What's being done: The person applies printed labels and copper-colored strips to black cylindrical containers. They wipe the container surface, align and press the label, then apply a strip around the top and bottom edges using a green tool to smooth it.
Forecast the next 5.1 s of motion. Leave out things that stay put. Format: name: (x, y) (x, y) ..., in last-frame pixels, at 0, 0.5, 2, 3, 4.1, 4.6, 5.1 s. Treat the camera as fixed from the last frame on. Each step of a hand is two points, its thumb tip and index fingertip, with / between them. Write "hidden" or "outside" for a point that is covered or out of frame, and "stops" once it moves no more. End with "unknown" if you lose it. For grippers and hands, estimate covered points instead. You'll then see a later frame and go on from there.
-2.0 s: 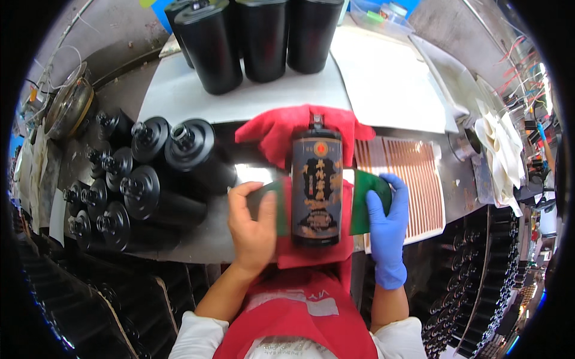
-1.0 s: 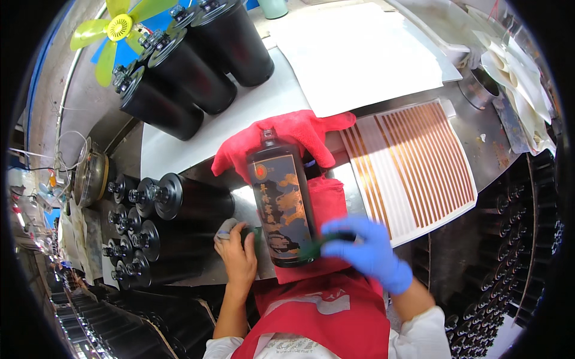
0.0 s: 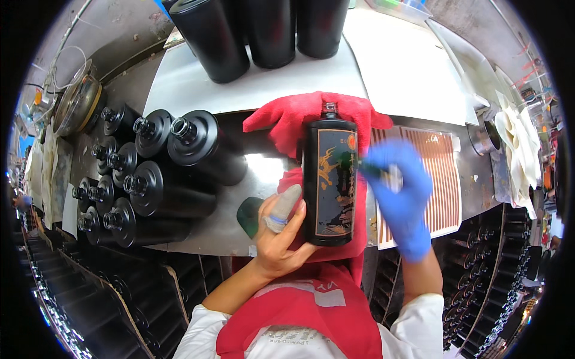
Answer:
green squeegee: (367, 168) (332, 114) (481, 270) (478, 213) (459, 176) (453, 176) (444, 176)
copper-colored strip: hidden hidden (472, 210) (392, 173) (379, 140) (372, 141) (367, 144)
left hand: (316, 236)/(304, 204) (325, 240)/(287, 194) (321, 232)/(303, 184) (319, 170)/(319, 169) (316, 135)/(312, 135) (310, 133)/(298, 127) (309, 131)/(298, 132)
right hand: (360, 178)/(364, 165) (337, 138)/(336, 116) (480, 231)/(476, 231) (455, 177)/(453, 179) (443, 142)/(441, 147) (434, 144)/(434, 150) (427, 146)/(426, 153)

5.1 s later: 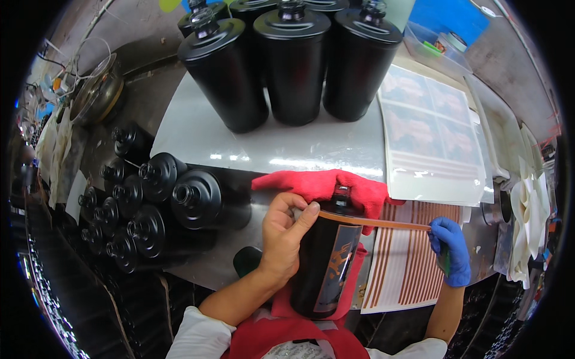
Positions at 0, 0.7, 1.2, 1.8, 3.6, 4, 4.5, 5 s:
black bottle with printed label: (325, 258) (314, 250) (317, 245) (319, 242) (326, 255) (334, 248) (322, 249) (318, 247)
green squeegee: (444, 259) (417, 261) (432, 265) (401, 266) (390, 254) (392, 233) (373, 229) (372, 232)
copper-colored strip: (374, 223) (353, 216) (362, 220) (344, 216) (342, 216) (345, 215) (335, 208) (331, 207)
left hand: (317, 207)/(306, 204) (303, 319)/(292, 258) (323, 300)/(338, 290) (327, 316)/(328, 283) (332, 209)/(309, 165) (361, 267)/(316, 196) (313, 324)/(293, 246) (312, 318)/(290, 254)
right hand: (436, 226)/(433, 232) (405, 223)/(404, 227) (418, 224)/(419, 230) (386, 223)/(387, 229) (398, 239)/(388, 232) (387, 230)/(403, 204) (375, 220)/(386, 203) (374, 222)/(388, 205)

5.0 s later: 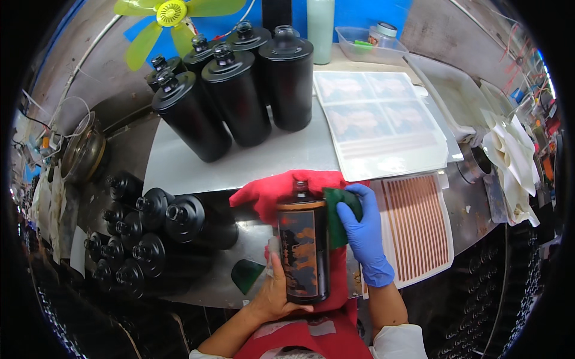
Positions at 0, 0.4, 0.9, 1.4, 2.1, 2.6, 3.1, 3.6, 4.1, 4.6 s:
black bottle with printed label: (303, 247) (299, 239) (297, 236) (298, 240) (299, 245) (307, 237) (291, 241) (293, 239) (302, 250) (303, 254)
green squeegee: (340, 215) (327, 214) (321, 212) (328, 216) (337, 224) (333, 214) (389, 318) (389, 323) (414, 335) (426, 339)
copper-colored strip: (301, 206) (293, 207) (290, 204) (292, 205) (295, 209) (297, 200) (291, 191) (293, 188) (299, 207) (299, 208)
copper-colored strip: hidden hidden hidden hidden hidden hidden hidden (393, 264) (396, 290) (370, 327)
left hand: (314, 311)/(275, 254) (314, 292)/(329, 271) (322, 295)/(315, 263) (325, 303)/(306, 251) (302, 249)/(271, 206) (335, 274)/(324, 222) (305, 291)/(297, 256) (310, 294)/(276, 252) (342, 328)/(336, 299) (333, 335)/(329, 335)
right hand: (338, 206)/(348, 189) (324, 205)/(334, 183) (323, 205)/(331, 184) (328, 207)/(336, 188) (336, 214)/(343, 197) (339, 207)/(346, 189) (404, 285)/(398, 289) (396, 298)/(396, 288) (422, 304)/(410, 306) (409, 326)/(412, 319)

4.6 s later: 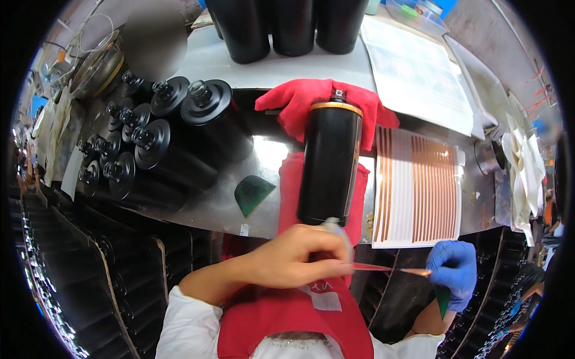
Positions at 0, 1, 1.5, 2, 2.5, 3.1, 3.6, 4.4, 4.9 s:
black bottle with printed label: (330, 162) (336, 158) (332, 157) (332, 159) (333, 150) (330, 158) (331, 158) (330, 159) (334, 156)
green squeegee: (442, 298) (421, 249) (416, 249) (416, 251) (411, 250) (411, 252) (410, 254) (402, 252) (385, 254)
copper-colored strip: (388, 269) (362, 225) (358, 227) (357, 227) (357, 223) (349, 233) (352, 228) (350, 228) (339, 227)
left hand: (349, 270)/(342, 273) (317, 227)/(298, 177) (322, 226)/(296, 169) (324, 223)/(296, 166) (336, 233)/(356, 189) (326, 245)/(318, 169) (319, 224)/(322, 172) (336, 241)/(336, 179) (334, 239)/(330, 172)
right hand: (426, 279)/(429, 272) (407, 225)/(407, 227) (403, 224)/(403, 226) (402, 225)/(402, 227) (398, 222)/(398, 223) (396, 237)/(399, 236) (392, 228)/(395, 227) (383, 226)/(384, 226) (362, 228)/(365, 227)

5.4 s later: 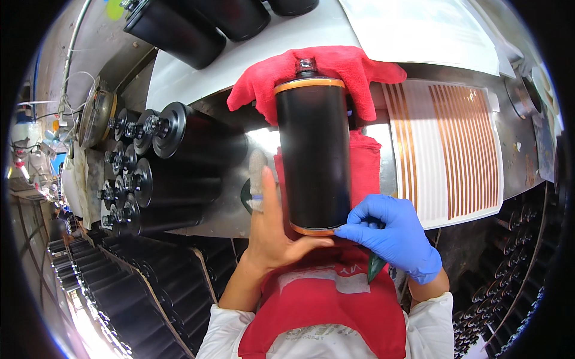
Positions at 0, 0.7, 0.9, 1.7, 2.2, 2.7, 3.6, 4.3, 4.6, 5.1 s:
copper-colored strip: (314, 232) (326, 232) (326, 231) (326, 231) (323, 227) (314, 228) (327, 229) (312, 229) (315, 228) (311, 228)
left hand: (330, 242)/(277, 166) (343, 230)/(326, 165) (341, 236)/(309, 166) (320, 234)/(283, 160) (315, 227)/(283, 153) (325, 227)/(287, 152) (324, 222)/(278, 146) (332, 223)/(280, 152) (327, 230)/(284, 153) (330, 222)/(285, 147)
right hand: (342, 231)/(351, 224) (348, 224)/(353, 219) (347, 228)/(349, 225) (347, 222)/(352, 219) (346, 219)/(353, 218) (346, 218)/(353, 218) stops

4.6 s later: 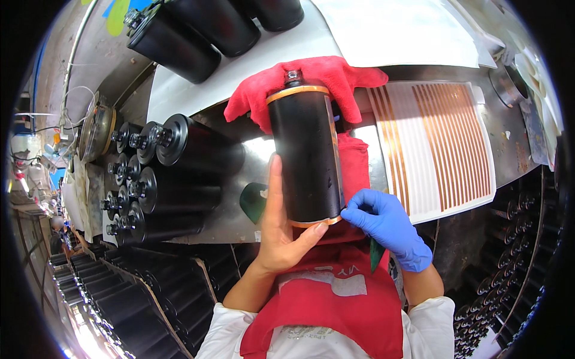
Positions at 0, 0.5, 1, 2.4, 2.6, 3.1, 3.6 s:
green squeegee: (376, 252) (377, 252) (377, 252) (361, 232) (371, 230) (371, 222) (367, 224)
copper-colored strip: (311, 224) (306, 225) (305, 224) (316, 224) (326, 219) (311, 225) (315, 225)
left hand: (322, 225)/(278, 157) (324, 217)/(279, 151) (324, 215)/(277, 149) (325, 216)/(294, 161) (330, 222)/(305, 162) (307, 219)/(266, 169) (308, 218)/(272, 168)
right hand: (342, 212)/(347, 216) (343, 211)/(346, 217) (342, 211)/(346, 217) (355, 227)/(364, 202) (367, 227)/(379, 203) (364, 219)/(375, 197) (366, 218)/(376, 196)

